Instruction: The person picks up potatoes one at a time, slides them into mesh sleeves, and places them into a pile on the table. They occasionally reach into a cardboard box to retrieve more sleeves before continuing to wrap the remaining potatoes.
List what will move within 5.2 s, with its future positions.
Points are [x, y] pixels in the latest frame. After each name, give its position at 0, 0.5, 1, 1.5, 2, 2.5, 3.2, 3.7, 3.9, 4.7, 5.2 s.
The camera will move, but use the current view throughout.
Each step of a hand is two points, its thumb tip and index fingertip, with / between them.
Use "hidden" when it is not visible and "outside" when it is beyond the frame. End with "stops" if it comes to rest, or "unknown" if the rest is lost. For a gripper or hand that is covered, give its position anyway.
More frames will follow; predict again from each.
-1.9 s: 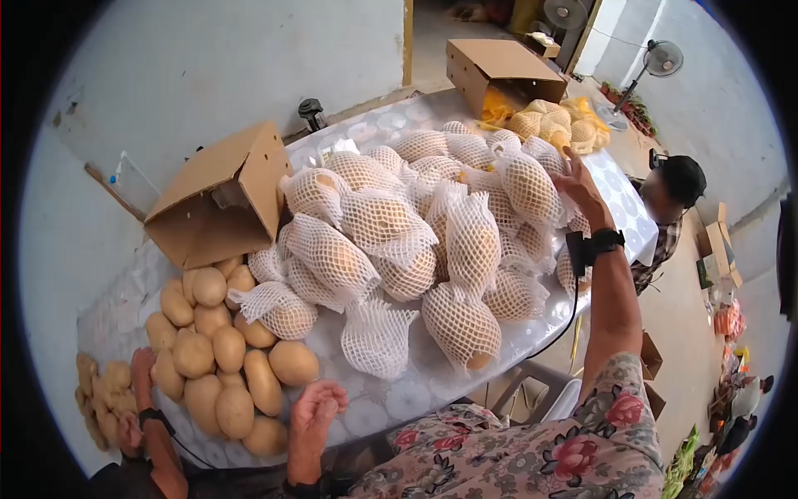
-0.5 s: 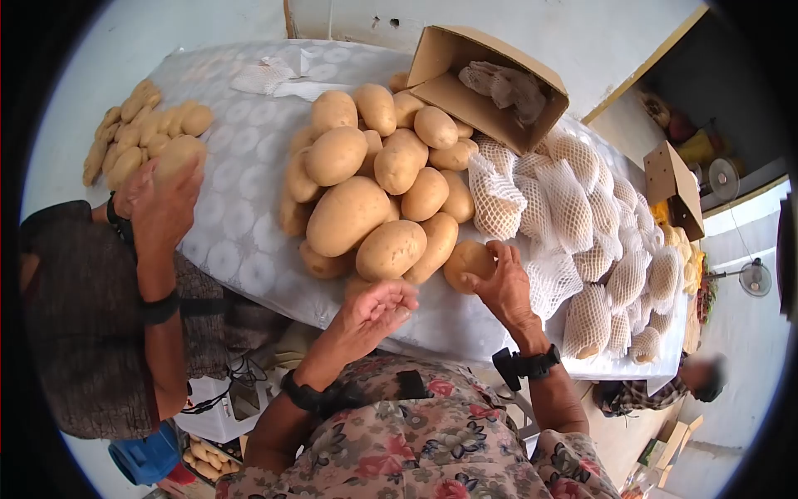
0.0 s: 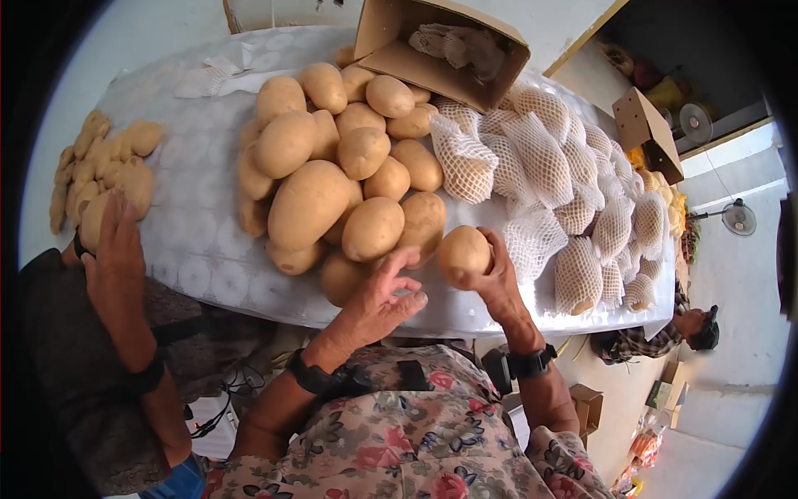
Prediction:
round potato: [464, 256] [452, 286] [469, 275] [467, 279] [468, 288] [446, 273] [527, 348] [513, 328] [506, 303] [520, 290] [510, 242]
white foam mesh sleeve: [532, 242] [532, 242] [528, 264] [516, 234] [468, 259] [402, 306] [472, 261] [458, 261] [468, 241] [512, 247] [495, 221]
left hand: [428, 302]/[417, 250] [461, 304]/[447, 255] [470, 294]/[473, 250] [458, 301]/[466, 265] [468, 284]/[452, 265] [387, 290]/[379, 283] [478, 239]/[464, 231] [460, 235]/[448, 229] [480, 232]/[468, 224] [517, 256]/[513, 243] [484, 258]/[491, 240]
right hand: [451, 273]/[475, 230] [550, 236]/[567, 214] [543, 263]/[551, 256] [520, 271]/[526, 253] [484, 314]/[487, 288] [439, 300]/[461, 242] [525, 400]/[530, 267] [518, 372]/[504, 259] [511, 346]/[508, 234] [531, 313]/[520, 232] [501, 248]/[525, 219]

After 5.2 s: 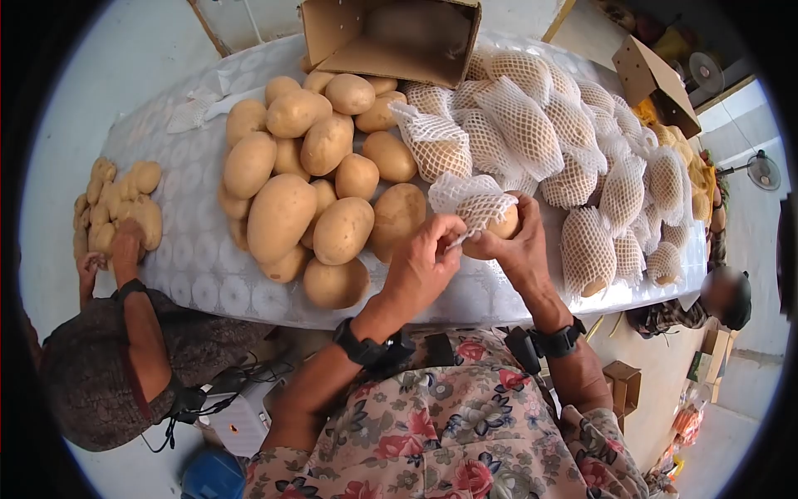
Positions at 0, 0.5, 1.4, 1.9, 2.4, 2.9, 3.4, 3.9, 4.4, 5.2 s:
round potato: [490, 225] [483, 231] [476, 225] [481, 225] [463, 226] [475, 233] [489, 238] [491, 254] [491, 257] [485, 246]
white foam mesh sleeve: [471, 203] [473, 213] [479, 212] [484, 211] [479, 214] [490, 222] [491, 237] [490, 257] [488, 265] [485, 251]
left hand: [455, 248]/[458, 227] [465, 253]/[459, 236] [482, 251]/[457, 200] [490, 250]/[465, 196] [455, 225]/[458, 228] [480, 243]/[454, 217] [475, 265]/[466, 247] [454, 294]/[451, 289] [458, 316]/[456, 310] [473, 275]/[461, 219]
right hand: [474, 234]/[508, 197] [512, 218]/[509, 223] [499, 244]/[504, 244] [509, 230]/[514, 216] [511, 210]/[516, 198] [522, 224]/[521, 222] [502, 265]/[517, 227] [498, 288]/[519, 234] [514, 277]/[530, 238] [488, 287]/[510, 222]

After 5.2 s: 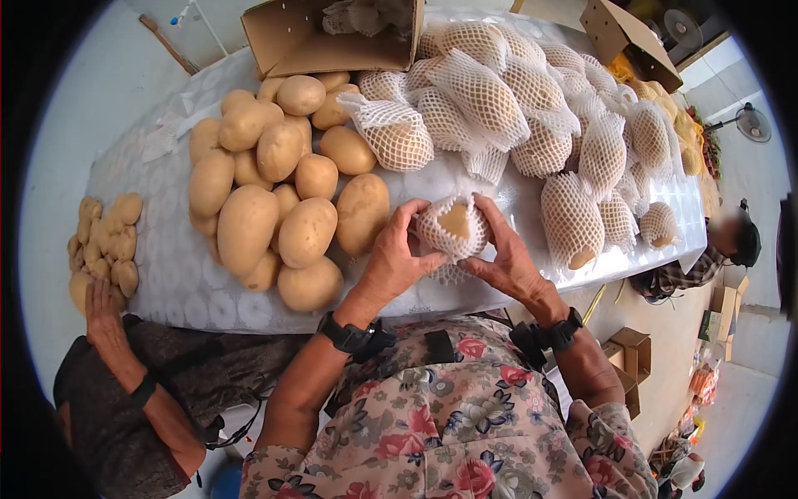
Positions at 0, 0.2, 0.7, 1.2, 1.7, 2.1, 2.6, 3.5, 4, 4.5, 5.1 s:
round potato: [453, 228] [450, 235] [432, 221] [381, 219] [338, 225] [390, 231] [425, 234] [452, 230] [464, 239] [470, 217] [463, 233]
white foam mesh sleeve: [453, 233] [450, 237] [436, 229] [390, 234] [347, 241] [394, 237] [428, 239] [452, 233] [462, 249] [469, 219] [463, 232]
left hand: [444, 260]/[423, 204] [445, 264]/[435, 202] [433, 243]/[410, 201] [352, 245]/[375, 199] [287, 245]/[335, 203] [411, 268]/[373, 199] [440, 254]/[412, 201] [457, 272]/[437, 211] [458, 274]/[448, 219] [468, 263]/[431, 182] [440, 211]/[447, 205]
right hand: [461, 271]/[477, 199] [467, 269]/[463, 208] [461, 260]/[463, 211] [450, 230]/[439, 196] [407, 245]/[408, 204] [450, 266]/[457, 157] [448, 227]/[442, 203] [467, 212]/[457, 183] [500, 176]/[479, 161] [491, 241]/[470, 189] [466, 263]/[469, 195]

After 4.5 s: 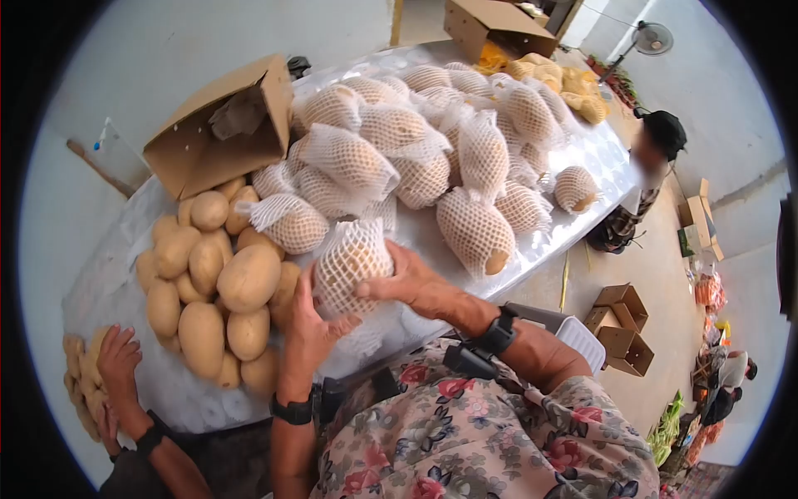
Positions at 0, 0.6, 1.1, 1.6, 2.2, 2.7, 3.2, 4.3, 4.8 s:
round potato: [352, 277] [368, 287] [370, 287] [370, 287] [362, 282] [476, 126] [473, 74] hidden hidden
white foam mesh sleeve: [352, 279] [368, 286] [372, 285] [368, 283] [359, 278] [471, 123] [468, 71] hidden hidden
left hand: [359, 317]/[318, 258] [342, 275]/[349, 267] [340, 263]/[341, 263] [337, 267]/[329, 256] [338, 275]/[332, 259] [349, 314]/[351, 300] [342, 318]/[341, 305] [348, 344]/[346, 324] [327, 344]/[335, 332]
right hand: [361, 296]/[351, 251] [373, 313]/[364, 251] [397, 275]/[408, 238] [398, 317]/[391, 242] [376, 304]/[356, 255] [471, 160]/[488, 100] [461, 89]/[474, 53] [264, 163]/[264, 146] [228, 157]/[228, 131]

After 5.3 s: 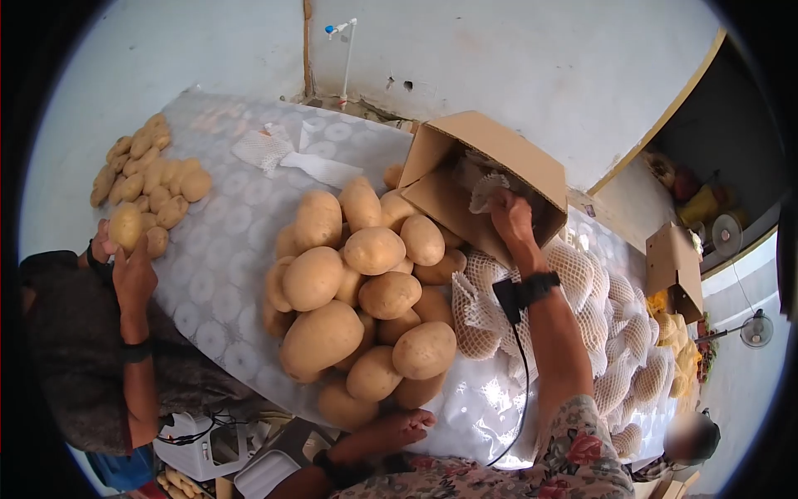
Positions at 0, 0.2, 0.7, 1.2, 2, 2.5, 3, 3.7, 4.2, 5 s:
large oval potato: [425, 351] [425, 351] [425, 351] [425, 351] [422, 350] outside [473, 472] [464, 407] stops
white foam mesh sleeve: [489, 193] [498, 224] [505, 403] [429, 466] [371, 478] [435, 440] [451, 432] [457, 394] [480, 395] [479, 403]
left hand: [428, 432]/[432, 423] [427, 438]/[432, 425] [432, 463]/[440, 435] [397, 454]/[399, 446] [350, 468]/[352, 455] [411, 439]/[405, 431] [453, 465]/[462, 462] [467, 433]/[460, 423] [471, 437]/[470, 395] [479, 437]/[466, 389]
right hand: [492, 200]/[495, 195] [529, 237]/[525, 229] [513, 415]/[549, 369] [449, 489]/[464, 462] [420, 385]/[433, 331] outside/[568, 456] outside/[499, 438] [452, 440]/[496, 400] [457, 441]/[499, 402] [467, 446]/[489, 395]

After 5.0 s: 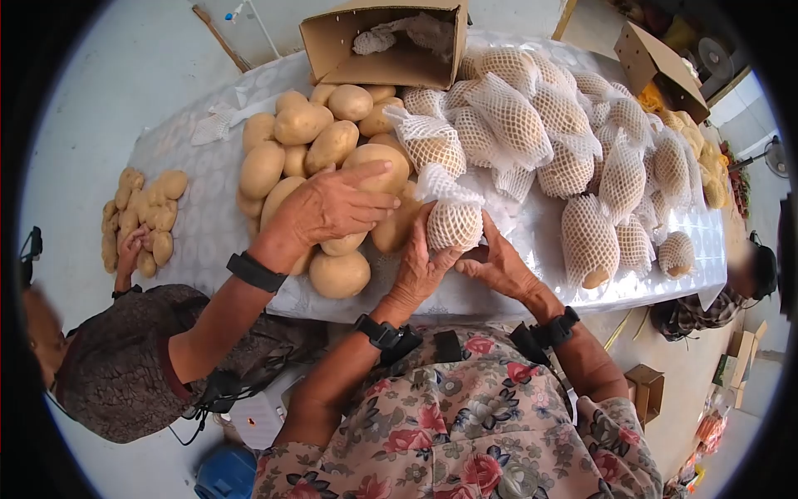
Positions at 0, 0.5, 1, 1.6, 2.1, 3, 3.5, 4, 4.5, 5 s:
large oval potato: [454, 226] [458, 218] [453, 229] [465, 232] [474, 232] [475, 210] [482, 209] [481, 220] [546, 225] [706, 230]
white foam mesh sleeve: [451, 213] [454, 210] [453, 225] [469, 231] [476, 231] [476, 209] [482, 209] [479, 220] [542, 225] [704, 231]
left hand: [465, 250]/[432, 204] [453, 251]/[426, 208] [464, 266]/[428, 213] [478, 272]/[434, 202] [484, 271]/[455, 200] [490, 262]/[450, 186] [453, 261]/[445, 230] [481, 280]/[474, 234] [521, 299]/[506, 230] [461, 274]/[464, 259]
right hand: [456, 266]/[469, 208] [464, 256]/[485, 203] [461, 267]/[465, 201] [479, 274]/[488, 193] [470, 274]/[478, 200] [466, 228]/[479, 187] [516, 195]/[482, 186] [478, 230]/[501, 184] [557, 248]/[550, 194] [714, 231]/[716, 220]

